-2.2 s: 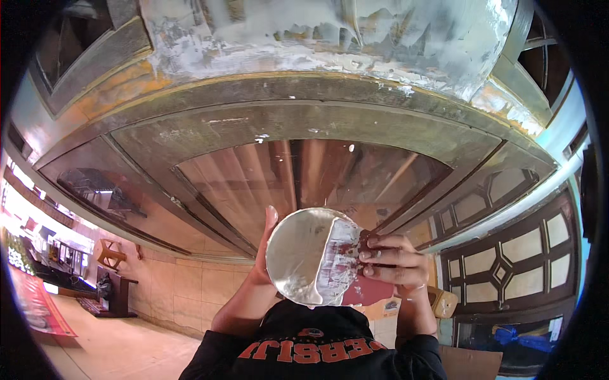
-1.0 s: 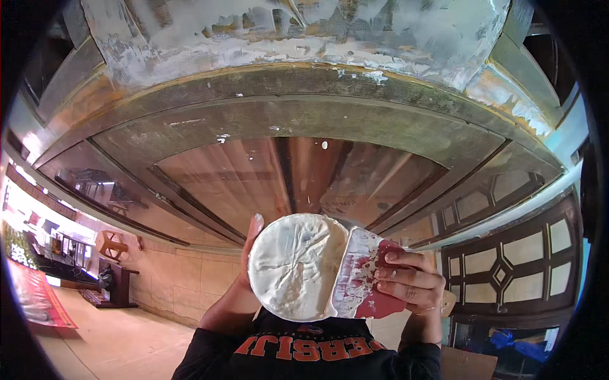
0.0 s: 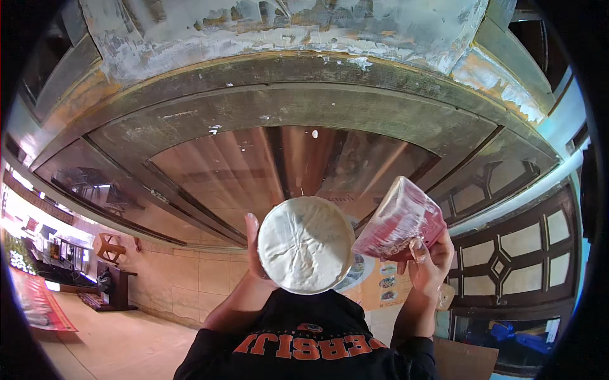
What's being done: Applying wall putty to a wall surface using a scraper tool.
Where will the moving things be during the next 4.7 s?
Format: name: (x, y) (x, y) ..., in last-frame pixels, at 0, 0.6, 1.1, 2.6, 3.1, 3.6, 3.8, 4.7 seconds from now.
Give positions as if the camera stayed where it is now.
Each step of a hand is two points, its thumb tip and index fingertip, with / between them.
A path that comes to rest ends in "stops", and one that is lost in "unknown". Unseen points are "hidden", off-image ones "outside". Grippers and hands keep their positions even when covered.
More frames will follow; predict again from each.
round tub of white putty: (306, 245) (312, 265) (310, 282) (324, 263) (337, 261) (327, 252) (309, 243) (266, 251)
red plastic putty scraper: (400, 222) (334, 265) (331, 277) (376, 232) (390, 207) (386, 217) (370, 215) hidden
left hand: (242, 214)/(300, 207) (270, 215)/(335, 223) (287, 215)/(341, 235) (282, 202)/(335, 219) (287, 223)/(332, 222) (269, 224)/(318, 218) (246, 219)/(303, 209) (198, 218)/(255, 212)
right hand: (419, 241)/(421, 219) (362, 287)/(345, 277) (356, 299)/(335, 292) (392, 246)/(391, 235) (407, 222)/(404, 195) (403, 228)/(405, 196) (390, 227)/(397, 211) unknown

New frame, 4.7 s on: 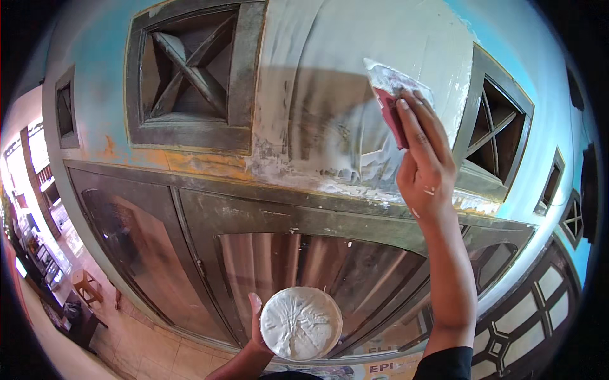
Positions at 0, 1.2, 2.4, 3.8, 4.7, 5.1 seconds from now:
round tub of white putty: (301, 324) (286, 321) (291, 323) (288, 324) (278, 323) (283, 322)
red plastic putty scraper: (398, 101) (350, 17) (335, 83) (357, 31) (334, 90) (344, 71)
left hand: (245, 293)/(299, 294) (233, 292)/(283, 292) (242, 293)/(291, 295) (241, 297)/(284, 296) (229, 299)/(277, 298) (233, 296)/(280, 296)
right hand: (420, 131)/(402, 97) (365, 46)/(337, 11) (347, 114)/(326, 76) (373, 64)/(338, 29) (344, 125)/(310, 93) (364, 123)/(317, 82)

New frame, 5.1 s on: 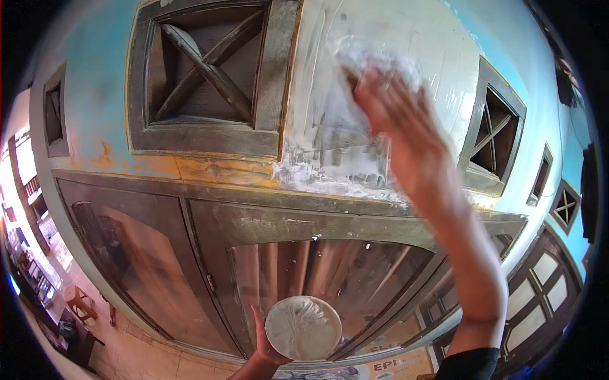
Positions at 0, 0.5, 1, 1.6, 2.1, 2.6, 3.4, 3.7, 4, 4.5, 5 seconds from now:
round tub of white putty: (304, 329) (302, 312) (306, 310) (304, 310) (293, 316) stops
red plastic putty scraper: (379, 78) (380, 146) (433, 50) (401, 154) (385, 194) (381, 194) (389, 153) (383, 167) (378, 179) (363, 163) (380, 149)
left hand: (247, 308)/(298, 303) (243, 292)/(290, 287) (242, 291)/(298, 280) (239, 294)/(294, 282) (237, 299)/(287, 288) (237, 301)/(288, 290) (236, 301)/(287, 291) (235, 300)/(286, 290) (240, 300)/(290, 291) (238, 301)/(289, 291) (237, 302)/(280, 288)
right hand: (393, 128)/(356, 87) (386, 182)/(364, 147) (448, 84)/(423, 46) (407, 193)/(394, 152) (385, 224)/(375, 192) (383, 226)/(371, 193) (390, 188)/(377, 154) (379, 203)/(366, 169) (377, 215)/(364, 181) (385, 165)/(391, 165) (401, 144)/(411, 150)

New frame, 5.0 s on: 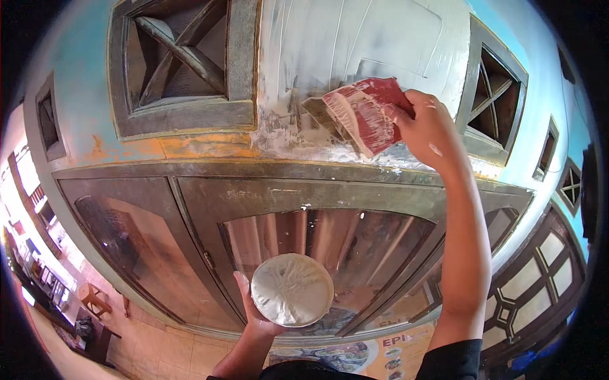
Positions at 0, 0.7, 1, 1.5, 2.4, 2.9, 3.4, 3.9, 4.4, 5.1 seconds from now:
red plastic putty scraper: (369, 114) (396, 119) (427, 101) (360, 120) (355, 107) (342, 125) (356, 90) (343, 112) (322, 159) (331, 79)
left hand: (234, 279)/(275, 263) (236, 274)/(291, 262) (232, 277)/(287, 266) (231, 281)/(278, 268) (235, 277)/(282, 266) (234, 274)/(282, 263) (233, 277)/(280, 265) (231, 282)/(273, 270) (228, 285)/(278, 271) (233, 282)/(282, 270)
right hand: (391, 108)/(404, 114) (415, 111)/(424, 116) (448, 109)/(441, 102) (367, 151)/(353, 121) (359, 140)/(343, 107) (341, 161)/(330, 129) (363, 130)/(343, 92) (351, 150)/(330, 117) (338, 182)/(314, 159) (342, 118)/(320, 82)

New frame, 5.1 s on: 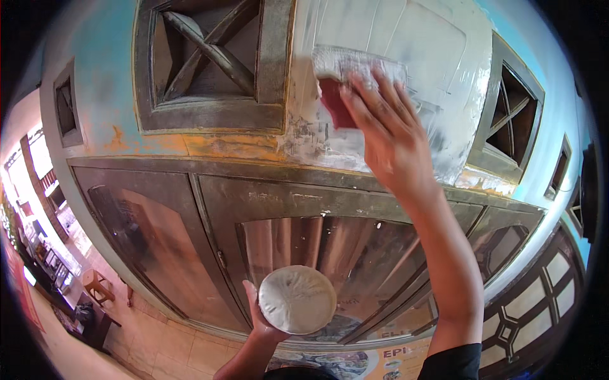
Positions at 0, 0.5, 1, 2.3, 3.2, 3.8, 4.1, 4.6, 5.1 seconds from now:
round tub of white putty: (297, 299) (289, 303) (284, 304) (285, 299) (285, 301) (286, 297) (284, 296) (291, 296) (299, 297)
red plastic putty scraper: (355, 87) (349, 150) (343, 187) (365, 135) (335, 187) (363, 185) (422, 111) (385, 192) (400, 183)
left hand: (242, 283)/(292, 274) (236, 298)/(280, 281) (233, 296)/(268, 279) (230, 284)/(278, 274) (234, 286)/(280, 276) (230, 283)/(280, 271) (229, 281)/(277, 271) (236, 277)/(290, 268) (243, 281)/(297, 270)
right hand: (363, 127)/(344, 90) (358, 184)/(338, 155) (354, 217)/(335, 195) (367, 171)/(349, 141) (343, 219)/(323, 198) (365, 211)/(349, 190) (429, 140)/(419, 111) (387, 220)/(375, 195) (404, 206)/(392, 186)

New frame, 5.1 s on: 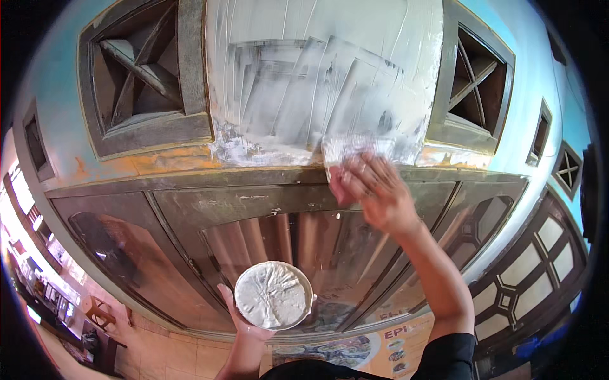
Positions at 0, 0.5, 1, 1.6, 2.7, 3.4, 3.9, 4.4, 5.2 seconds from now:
round tub of white putty: (274, 295) (298, 286) (304, 294) (309, 293) (294, 294) (281, 280) (274, 280) (269, 281) (266, 285)
red plastic putty scraper: (356, 168) (364, 135) (379, 121) (370, 80) (365, 86) (355, 73) (353, 76) (318, 160) (312, 61)
left hand: (218, 286)/(267, 268) (240, 276)/(291, 259) (247, 286)/(298, 266) (250, 284)/(303, 265) (235, 289)/(289, 266) (221, 272)/(274, 252) (214, 272)/(266, 252) (212, 273)/(262, 253) (208, 275)/(259, 258)
right hand: (365, 191)/(346, 173) (376, 164)/(357, 139) (385, 150)/(370, 124) (377, 107)/(361, 76) (376, 117)/(356, 83) (360, 107)/(338, 74) (365, 112)/(340, 77) (328, 185)/(302, 159) (322, 97)/(289, 62)

